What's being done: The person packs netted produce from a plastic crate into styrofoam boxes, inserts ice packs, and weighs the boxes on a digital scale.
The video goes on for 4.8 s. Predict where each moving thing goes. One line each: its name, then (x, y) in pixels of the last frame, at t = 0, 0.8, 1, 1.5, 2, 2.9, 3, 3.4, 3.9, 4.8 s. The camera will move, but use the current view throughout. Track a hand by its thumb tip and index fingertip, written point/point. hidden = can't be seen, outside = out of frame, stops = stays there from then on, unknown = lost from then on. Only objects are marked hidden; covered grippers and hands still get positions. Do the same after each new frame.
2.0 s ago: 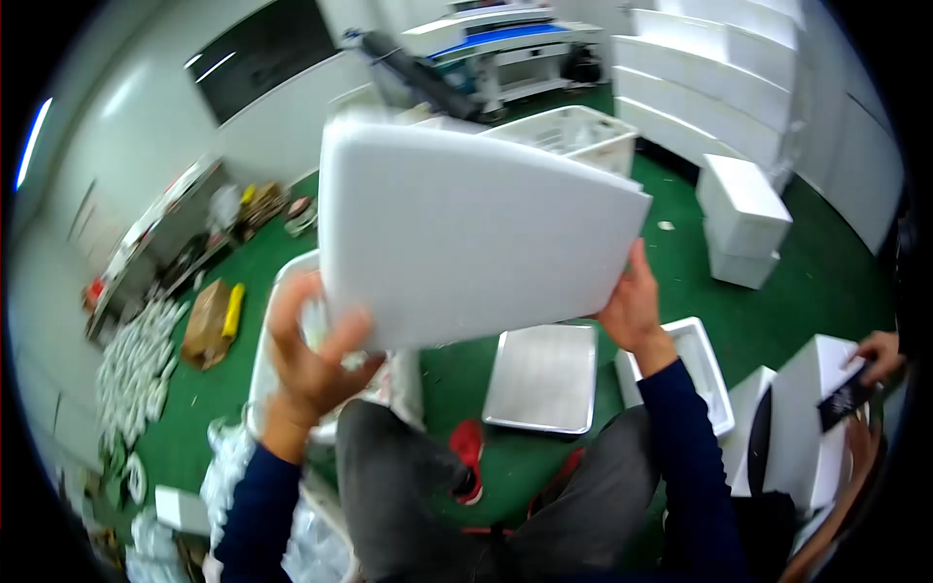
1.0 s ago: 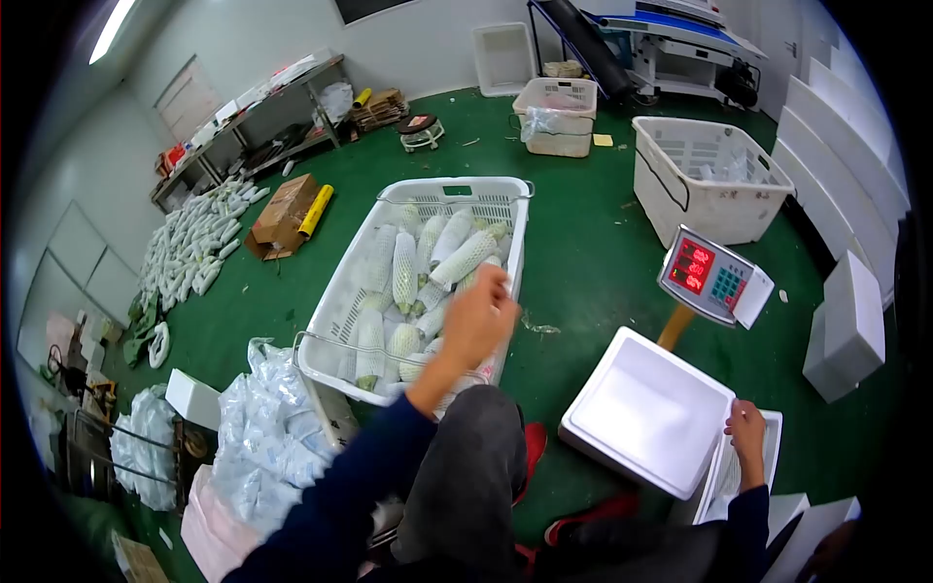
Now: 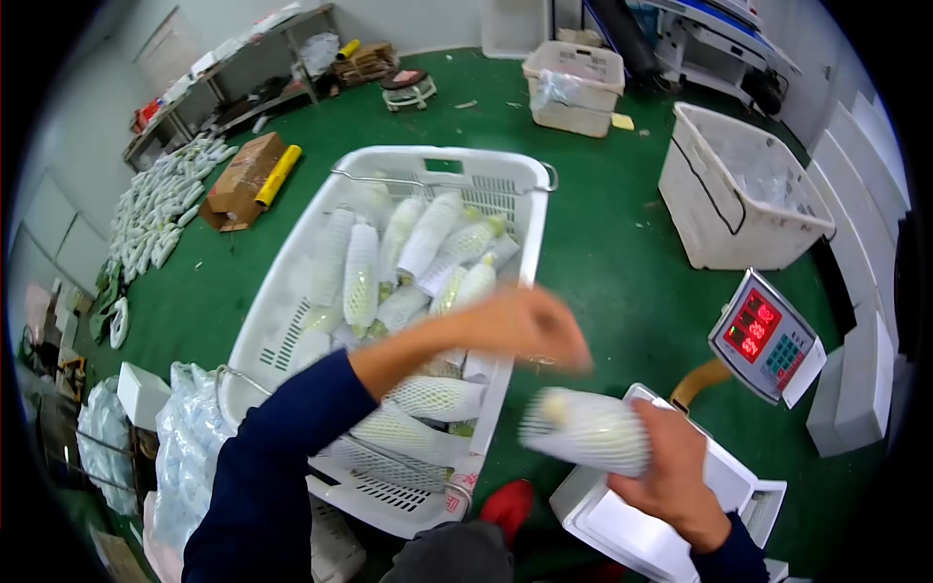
zucchini in white foam net: (586, 430) (612, 486) (616, 495) (623, 512) (623, 512) (623, 512) (623, 512) (623, 512) (623, 512) hidden
zucchini in white foam net: hidden (654, 456) (653, 485) (640, 473) (634, 482) stops
zucchini in white foam net: (475, 287) (475, 287) (475, 287) (469, 305) (465, 280) (654, 459) (654, 454) (640, 449) (649, 457) (649, 457)
zucchini in white foam net: (449, 293) (449, 293) (449, 293) hidden hidden (447, 302) (451, 298) (443, 285) (689, 405) (610, 519)
left hand: (549, 338)/(555, 312) (619, 464)/(666, 413) (644, 473)/(664, 442) (487, 304)/(454, 282) (483, 296)/(445, 286) (460, 300)/(429, 304) (463, 298)/(441, 307) (436, 270)/(459, 287) (702, 427)/(688, 405) (400, 356)/(385, 342)
right hand: (618, 467)/(635, 412) (679, 498)/(704, 468) (647, 513)/(671, 466) (643, 498)/(654, 475) (634, 497)/(632, 494) (661, 482)/(683, 452) (659, 477)/(684, 448) (651, 469)/(660, 445) (720, 489)/(723, 435) (614, 532)/(626, 508)

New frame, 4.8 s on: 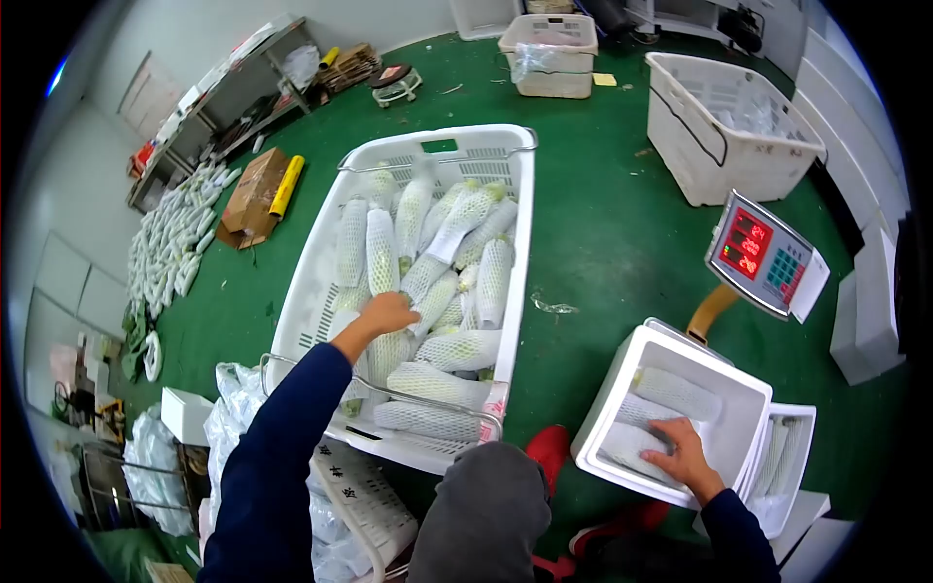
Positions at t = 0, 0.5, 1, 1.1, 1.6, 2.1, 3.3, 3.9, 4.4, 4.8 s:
zucchini in white foam net: (494, 280) (481, 263) (701, 407) (672, 420) (660, 424) stops
zucchini in white foam net: (459, 350) (459, 350) (459, 350) (459, 350) (466, 344) (618, 278) (681, 388) stops
zucchini in white foam net: hidden hidden hidden hidden hidden hidden (475, 289) (763, 381) (733, 458) (732, 457)
left hand: (425, 317)/(410, 308) (478, 278)/(485, 260) (656, 402)/(688, 370) (638, 375)/(663, 353) (464, 369)/(464, 332) (625, 328)/(623, 293) (485, 301)/(480, 290) (778, 425)/(764, 365) (694, 404)/(683, 372) (688, 420)/(679, 388)
right hand: (645, 457)/(653, 432) (696, 410)/(700, 388) (724, 416)/(713, 401) (707, 427)/(698, 422) (685, 471)/(715, 464) (645, 440)/(721, 338) (679, 448)/(680, 437) (734, 433)/(755, 395) (770, 444)/(786, 436) (736, 460)/(753, 473)

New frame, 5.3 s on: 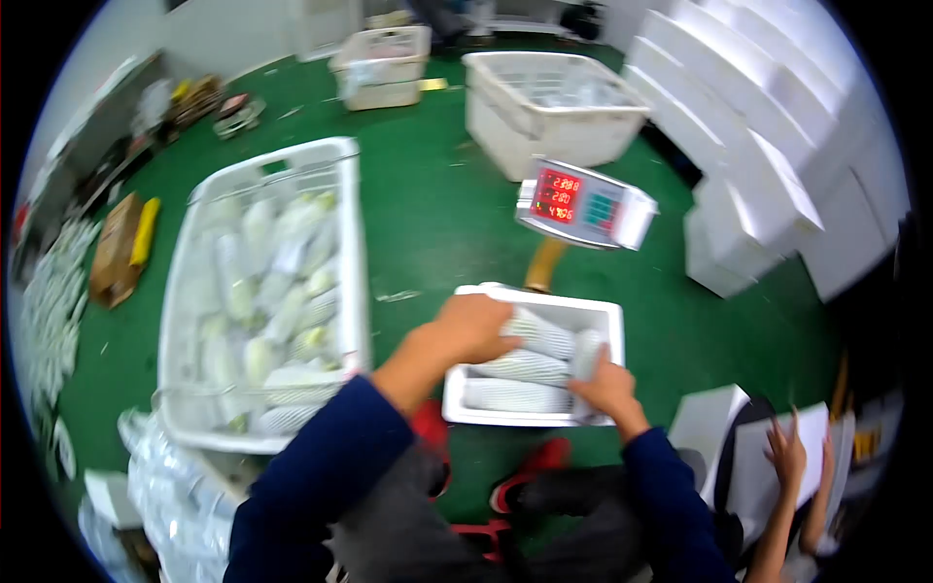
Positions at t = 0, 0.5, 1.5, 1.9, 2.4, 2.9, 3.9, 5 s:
zucchini in white foam net: (588, 364) (584, 363) (613, 350) (620, 328) (585, 315) (565, 301) (288, 309) (288, 309)
zucchini in long white foam net: (296, 233) (296, 233) (296, 233) (312, 214) (344, 241) (303, 210) (555, 322) (592, 364)
left hand: (520, 345)/(506, 323) (340, 312)/(324, 325) (288, 284)/(281, 274) (313, 234)/(298, 217) (338, 245)/(329, 243) (290, 189)/(310, 189) (597, 278)/(577, 229) (570, 372)/(567, 340)
right hand: (572, 385)/(610, 347) (579, 382)/(609, 337) (622, 361)/(635, 341) (644, 356)/(649, 348) (612, 331)/(610, 339) (585, 329)/(585, 319) (639, 267)/(587, 223) (601, 361)/(607, 352)

